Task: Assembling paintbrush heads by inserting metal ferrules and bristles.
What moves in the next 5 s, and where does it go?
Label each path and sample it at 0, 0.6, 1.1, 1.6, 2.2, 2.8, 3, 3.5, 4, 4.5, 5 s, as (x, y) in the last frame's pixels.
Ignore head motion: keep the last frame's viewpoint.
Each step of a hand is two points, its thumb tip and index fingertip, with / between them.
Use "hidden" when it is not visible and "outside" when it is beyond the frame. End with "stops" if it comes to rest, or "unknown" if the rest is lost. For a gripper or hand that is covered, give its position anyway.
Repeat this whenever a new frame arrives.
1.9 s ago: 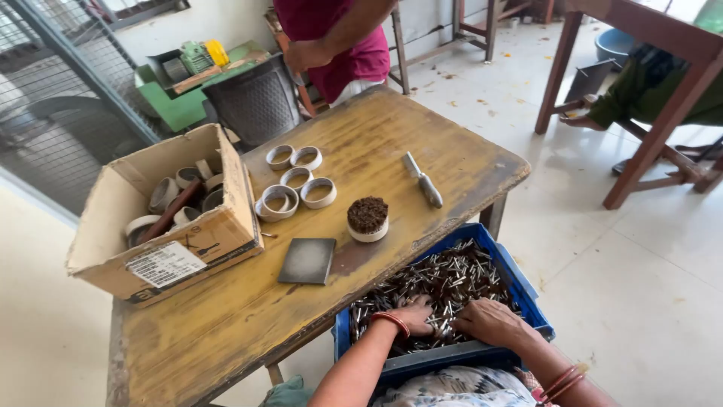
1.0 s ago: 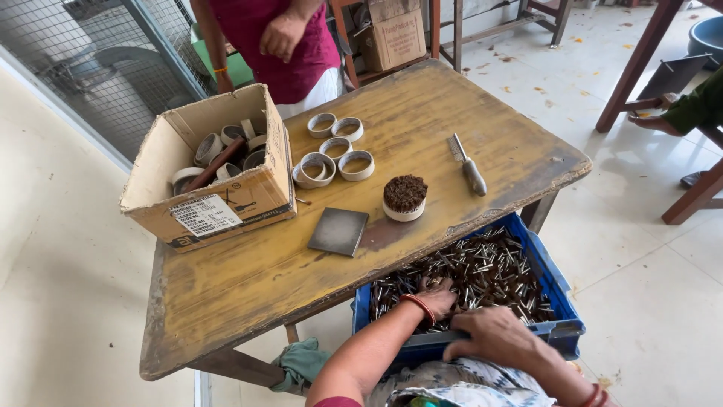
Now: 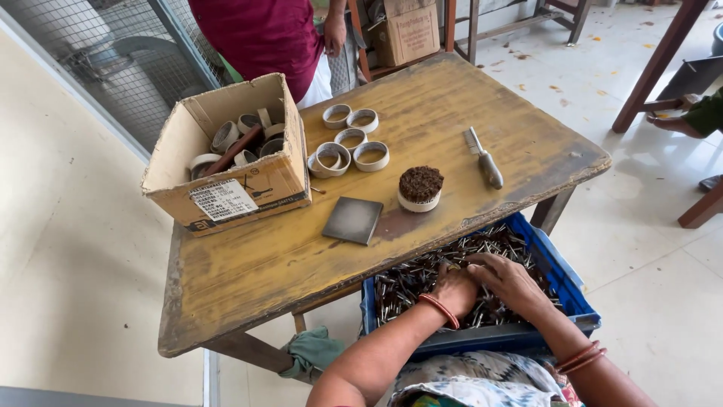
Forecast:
left hand: (478, 287)/(474, 290) (470, 256)/(478, 263) (480, 261)/(485, 270) (494, 284)/(497, 282) (489, 278)/(489, 274) (480, 256)/(489, 260) (490, 278)/(495, 275) (481, 272)/(486, 266) (470, 251)/(483, 259) (490, 285)/(495, 276) (480, 272)/(483, 268)
right hand: (471, 265)/(470, 257) (472, 268)/(469, 259) (492, 265)/(483, 254) (487, 274)/(479, 262) (479, 270)/(473, 260) (468, 290)/(469, 249) (470, 296)/(469, 254) (485, 274)/(477, 262) (496, 259)/(492, 253) (467, 296)/(464, 252) (474, 280)/(468, 269)

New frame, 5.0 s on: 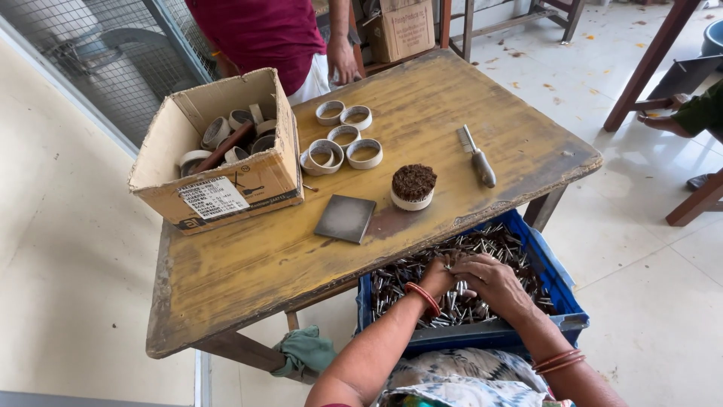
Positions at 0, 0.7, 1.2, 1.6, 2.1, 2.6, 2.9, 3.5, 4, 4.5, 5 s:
handful of metal-ferruled brush heads: (459, 277) (454, 276) (452, 272) (456, 269) (459, 265) (463, 268) (455, 276) (462, 264) (454, 268) (470, 263) (467, 277)
left hand: (470, 269)/(472, 266) (476, 280)/(482, 272) (466, 272)/(473, 264) (460, 250)/(469, 253) (473, 259)/(475, 251) (479, 272)/(481, 250) (470, 270)/(477, 268) (475, 251)/(477, 246) (454, 251)/(463, 252) (482, 262)/(490, 256) (482, 274)/(485, 264)
right hand: (462, 277)/(457, 266) (451, 290)/(448, 253) (462, 274)/(455, 264) (477, 257)/(472, 243) (486, 265)/(469, 245) (458, 293)/(459, 239) (462, 281)/(458, 259) (460, 280)/(461, 244) (460, 287)/(454, 280) (491, 252)/(488, 247) (470, 295)/(459, 249)

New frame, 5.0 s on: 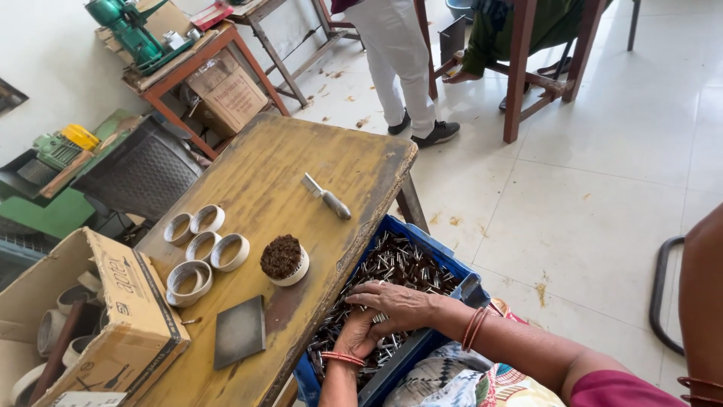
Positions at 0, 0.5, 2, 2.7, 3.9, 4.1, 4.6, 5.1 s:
handful of metal-ferruled brush heads: (371, 315) (371, 316) (368, 297) (343, 255) (324, 230) stops
left hand: (382, 303)/(382, 289) (378, 300)/(382, 292) (380, 305)/(361, 278) (331, 258)/(330, 250) (293, 281)/(259, 243) (294, 285)/(255, 241) (292, 281)/(245, 237) (291, 271)/(226, 244)
right hand: (377, 336)/(346, 300) (368, 317)/(355, 308) (366, 307)/(357, 284) (366, 293)/(366, 288) (276, 274)/(273, 272) (279, 273)/(271, 274) (294, 277)/(280, 278) (267, 299)/(239, 247)

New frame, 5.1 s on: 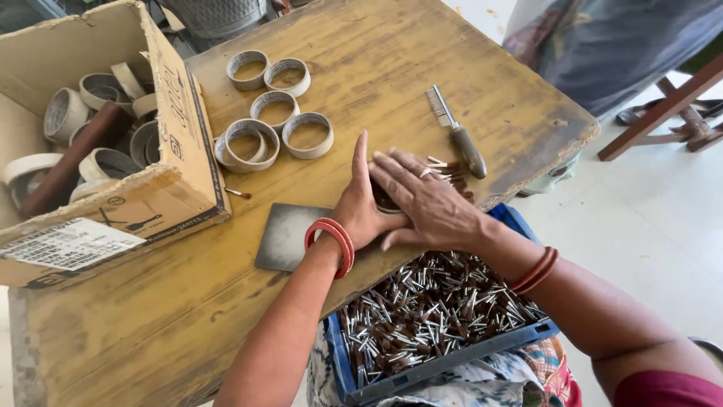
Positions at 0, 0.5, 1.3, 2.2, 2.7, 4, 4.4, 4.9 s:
white ring packed with brown brush heads: (387, 192) (399, 197) (396, 191) (403, 192) (404, 194) (411, 195) (399, 203) (408, 195)
small pinch of brush heads: hidden hidden (457, 207) (423, 210) (410, 202) hidden hidden hidden
left hand: (417, 210)/(353, 131) (423, 226)/(359, 140) (387, 176)/(361, 142) (424, 226)/(399, 153) (423, 225)/(405, 157) (435, 231)/(399, 145) (428, 224)/(367, 145) (415, 217)/(367, 145)
right hand: (388, 234)/(381, 149) (394, 244)/(380, 154) (464, 207)/(469, 206) (435, 213)/(422, 199) (428, 218)/(419, 210) (437, 215)/(428, 212) (401, 244)/(402, 154) (425, 199)/(427, 121)

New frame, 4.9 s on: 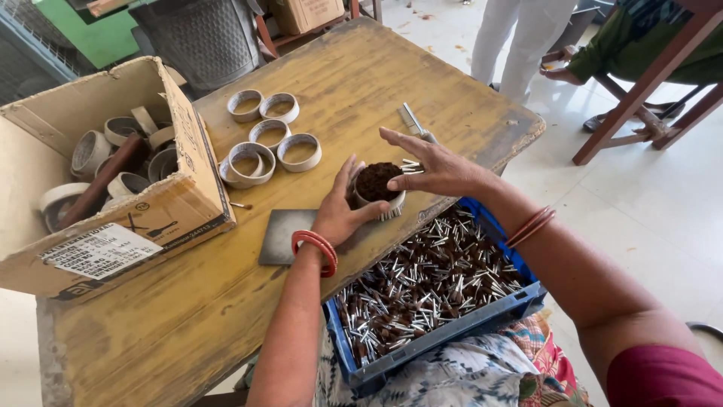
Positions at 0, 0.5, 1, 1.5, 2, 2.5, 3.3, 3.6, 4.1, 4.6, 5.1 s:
white ring packed with brown brush heads: (380, 189) (378, 189) (366, 200) (366, 200) (374, 199) (385, 212) (370, 209) (370, 210) (373, 197) (375, 208) (366, 208)
left hand: (387, 206)/(341, 150) (383, 216)/(356, 166) (365, 195)/(342, 158) (399, 191)/(351, 135) (395, 224)/(368, 174) (413, 239)/(349, 169) (403, 228)/(333, 172) (400, 233)/(328, 175) (380, 220)/(357, 178) (381, 232)/(351, 181) (364, 230)/(348, 186)
right hand: (389, 183)/(386, 124) (390, 220)/(372, 156) (400, 193)/(386, 154) (419, 190)/(401, 162) (404, 225)/(374, 204) (390, 206)/(372, 164) (370, 258)/(357, 180) (373, 243)/(362, 173) (390, 217)/(370, 158) (385, 239)/(369, 174) (384, 228)/(368, 177)

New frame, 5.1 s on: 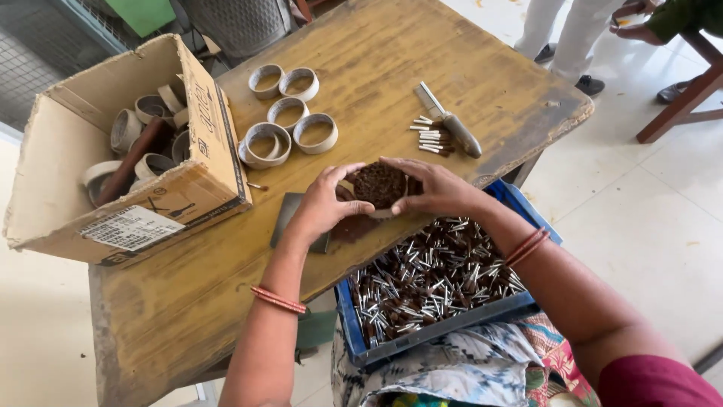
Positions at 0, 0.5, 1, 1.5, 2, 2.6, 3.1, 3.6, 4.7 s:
white ring packed with brown brush heads: (380, 188) (380, 193) (374, 183) (384, 184) (375, 190) (377, 177) (370, 197) (314, 190) (308, 181)
left hand: (374, 211)/(362, 165) (372, 224)/(362, 171) (372, 213)/(362, 162) (378, 218)/(369, 166) (375, 227)/(362, 167) (373, 206)/(350, 165) (376, 231)/(357, 169) (350, 211)/(305, 172) (325, 192)/(286, 158)
right hand: (395, 211)/(383, 156) (395, 220)/(369, 161) (391, 212)/(372, 159) (397, 211)/(376, 157) (386, 223)/(369, 164) (397, 198)/(381, 148) (377, 219)/(362, 163) (410, 250)/(394, 222) (422, 192)/(415, 174)

